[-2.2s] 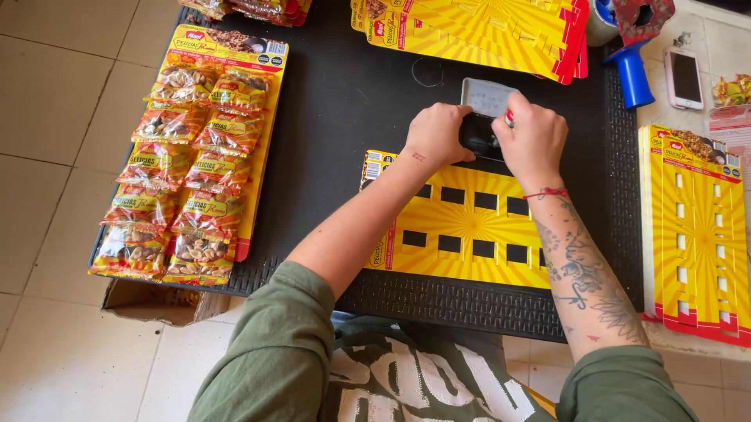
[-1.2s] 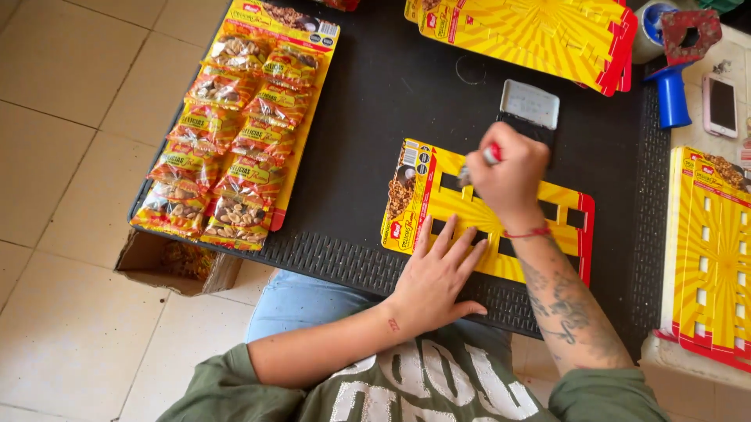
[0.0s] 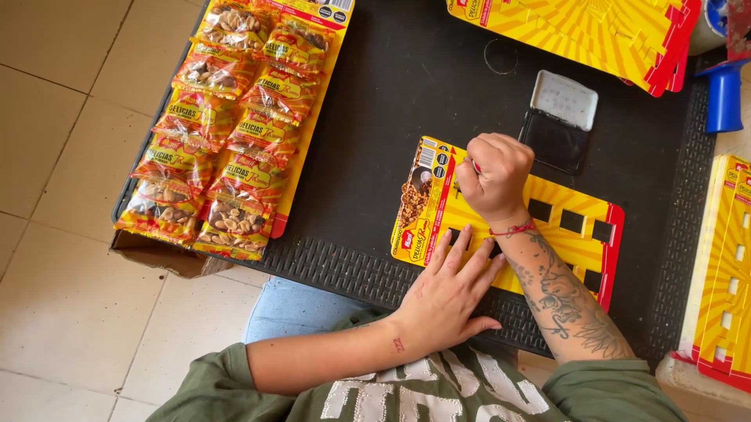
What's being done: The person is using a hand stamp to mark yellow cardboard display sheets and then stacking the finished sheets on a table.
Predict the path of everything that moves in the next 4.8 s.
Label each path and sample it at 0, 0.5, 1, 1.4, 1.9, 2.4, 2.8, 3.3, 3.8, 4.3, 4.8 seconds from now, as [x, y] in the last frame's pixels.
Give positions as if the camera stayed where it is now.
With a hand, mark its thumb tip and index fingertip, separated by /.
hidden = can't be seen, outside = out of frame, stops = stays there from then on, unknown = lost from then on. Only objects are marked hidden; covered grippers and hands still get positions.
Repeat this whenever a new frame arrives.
hand stamp with red and white handle: [473, 169] [603, 160] [725, 229] [712, 219] [717, 220] [717, 219] [717, 220] [687, 221] [620, 156] [565, 131] [470, 162]
yellow cardboard display sheet: [508, 223] [508, 223] [508, 223] [505, 225] [512, 227] [517, 227] [555, 130] outside [572, 22] stops
left hand: [503, 327]/[504, 257] [488, 307]/[500, 264] [476, 276]/[501, 257] [473, 278]/[488, 258] [471, 280]/[487, 245] [472, 272]/[499, 238] [515, 183]/[550, 147] [522, 20]/outside [455, 294]/[472, 245] [438, 275]/[452, 259] [440, 274]/[449, 261]
right hand: [471, 155]/[485, 173] [624, 155]/[621, 156] outside/[750, 238] [743, 218]/[734, 238] [750, 221]/[739, 234] [750, 221]/[739, 234] [746, 222]/[740, 235] [711, 222]/[714, 230] [628, 151]/[634, 144] [565, 127]/[573, 122] [471, 155]/[474, 151]

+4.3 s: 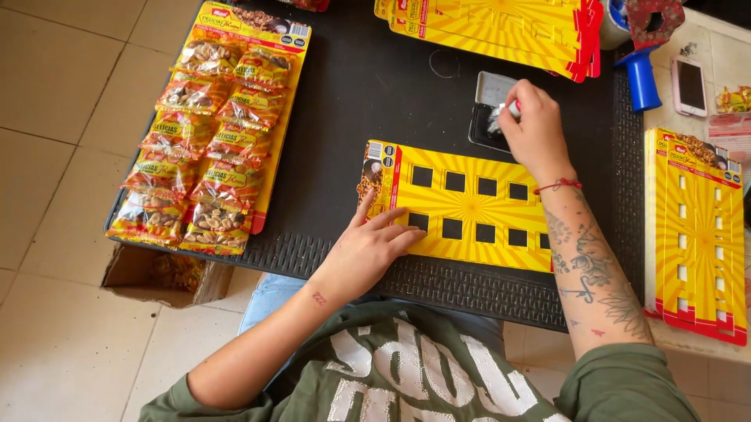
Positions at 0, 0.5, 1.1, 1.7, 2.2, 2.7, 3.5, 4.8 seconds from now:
hand stamp with red and white handle: [503, 116] [421, 146] [409, 148] [405, 148] [575, 121] [693, 160] [542, 118] [417, 152]
yellow cardboard display sheet: [462, 205] [462, 205] [462, 205] [462, 205] [460, 205] [463, 135] [501, 43] [501, 43]
left hand: [407, 251]/[418, 235] [408, 249]/[415, 236] [407, 248]/[414, 236] [408, 247]/[413, 236] [405, 238]/[425, 227] [401, 185]/[437, 162] [479, 154]/[493, 81] [454, 291]/[451, 253]
right hand: [503, 113]/[508, 107] [421, 140]/[423, 137] [409, 142]/[407, 144] [403, 144]/[398, 146] [593, 114]/[600, 116] [714, 172]/[707, 184] [547, 103]/[558, 110] [412, 144]/[414, 147]

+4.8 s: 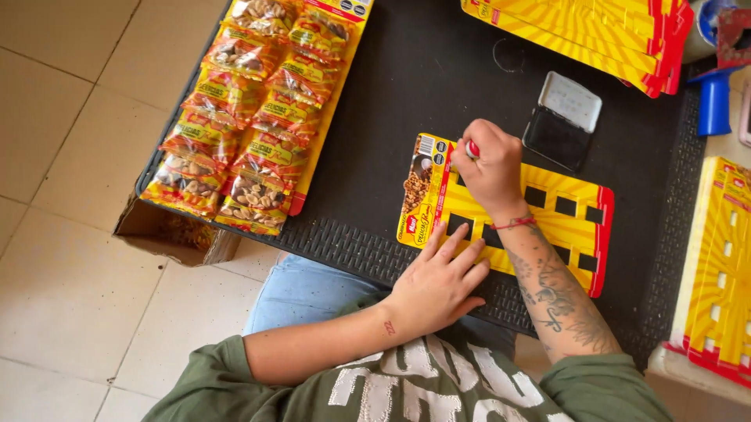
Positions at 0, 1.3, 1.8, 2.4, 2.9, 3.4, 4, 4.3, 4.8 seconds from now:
hand stamp with red and white handle: [468, 151] [699, 212] [693, 203] [699, 205] [701, 205] [698, 205] [692, 206] [696, 207] [693, 212]
yellow cardboard display sheet: [505, 215] [507, 218] [496, 219] [487, 210] [480, 224] [475, 204] [469, 204] [462, 203] [581, 41]
left hand: [484, 303]/[488, 263] [472, 262]/[489, 256] [468, 251]/[501, 250] [483, 263]/[484, 241] [477, 301]/[475, 260] [474, 309]/[483, 259] [479, 193]/[492, 145] [463, 154]/[478, 142] outside
right hand: [463, 142]/[466, 146] [728, 208]/[711, 225] [721, 203]/[708, 219] [731, 203]/[714, 223] [732, 203]/[715, 219] [728, 203]/[712, 222] [721, 203]/[706, 225] [728, 205]/[713, 222] [719, 208]/[708, 227]

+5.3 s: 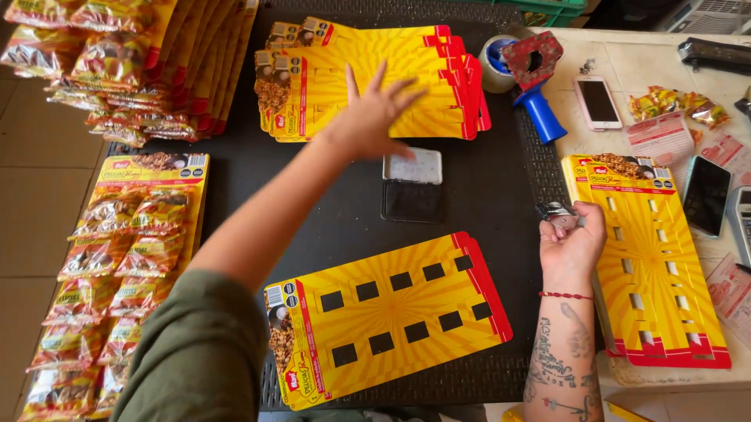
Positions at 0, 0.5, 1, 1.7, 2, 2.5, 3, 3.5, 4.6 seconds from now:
hand stamp with red and white handle: [560, 216] [434, 183] [344, 251] [334, 253] [332, 254] [361, 234] [538, 213] [552, 210] [402, 178]
yellow cardboard display sheet: [387, 319] [392, 312] [390, 296] [391, 288] [391, 288] [391, 288] [403, 297] [413, 266] [376, 96]
left hand: [420, 163]/[432, 86] [360, 392]/[362, 317] [350, 361]/[357, 323] [345, 361]/[353, 323] [343, 360]/[353, 322] [343, 361]/[349, 325] [322, 304]/[304, 246] [291, 245]/[279, 227] [403, 253]/[391, 210]
right hand: [576, 204]/[582, 221] [434, 173]/[443, 178] [339, 249]/[339, 248] [323, 248]/[323, 254] [323, 247]/[322, 256] [363, 225]/[366, 230] [553, 207]/[559, 223] [569, 204]/[573, 227] [401, 172]/[401, 166]

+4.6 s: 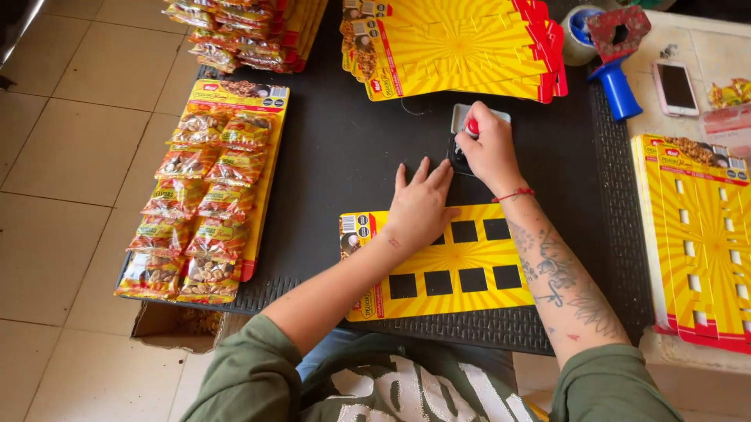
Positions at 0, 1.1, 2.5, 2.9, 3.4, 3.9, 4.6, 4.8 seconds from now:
hand stamp with red and white handle: [465, 140] [379, 223] [615, 173] [628, 191] [612, 191] [574, 197] stops
yellow cardboard display sheet: [446, 260] [446, 260] [438, 269] [407, 178] [461, 36] [454, 33] stops
thick neat stack of yellow display sheets: [698, 240] [698, 240] [698, 240] [698, 240] [698, 240] [698, 240] [675, 244] [671, 239]
left hand: [457, 211]/[451, 169] [425, 347]/[431, 296] [390, 345]/[419, 325] [381, 219]/[406, 200] [447, 103]/[447, 53] [453, 110]/[460, 54] [417, 274]/[425, 255] [416, 274]/[424, 259]
right hand: [465, 134]/[466, 127] [371, 211]/[382, 219] [637, 158]/[650, 166] [644, 181]/[643, 197] [619, 184]/[628, 191] [618, 178]/[628, 181] [714, 262]/[744, 272] [722, 263]/[745, 264]

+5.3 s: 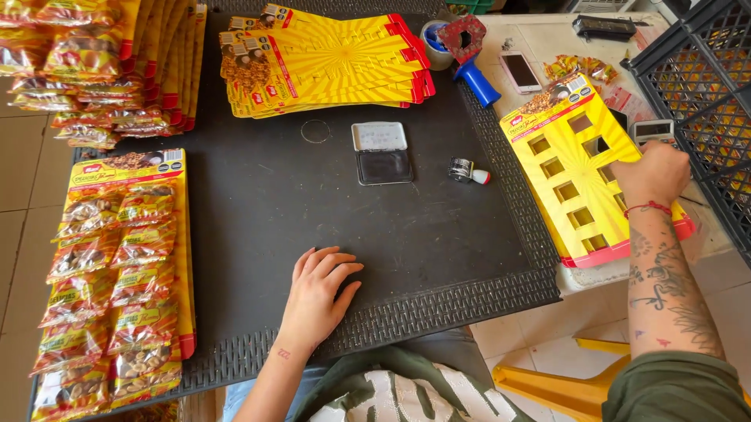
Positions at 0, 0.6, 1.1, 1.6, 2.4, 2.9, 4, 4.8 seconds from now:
hand stamp with red and white handle: [469, 172] [469, 172] [469, 172] [469, 172] [473, 163] [394, 149] [417, 197] [417, 197]
loose pile of yellow display sheets: [326, 64] [326, 64] [326, 64] [326, 64] [326, 64] [326, 64] [328, 60] outside
thick neat stack of yellow display sheets: [581, 170] [484, 224] [420, 251] [411, 265] [398, 249] [388, 242] stops
left hand: [357, 282]/[359, 268] [369, 263]/[326, 211] [336, 251]/[285, 222] [316, 263]/[289, 233] [337, 222]/[301, 195] [342, 260]/[295, 184] [240, 19]/[221, 44] outside
right hand: [608, 158]/[635, 163] [519, 215]/[507, 202] [498, 253]/[544, 191] [518, 233]/[515, 223] [481, 164]/[484, 155] [387, 144]/[394, 130] [390, 28]/[402, 38] outside

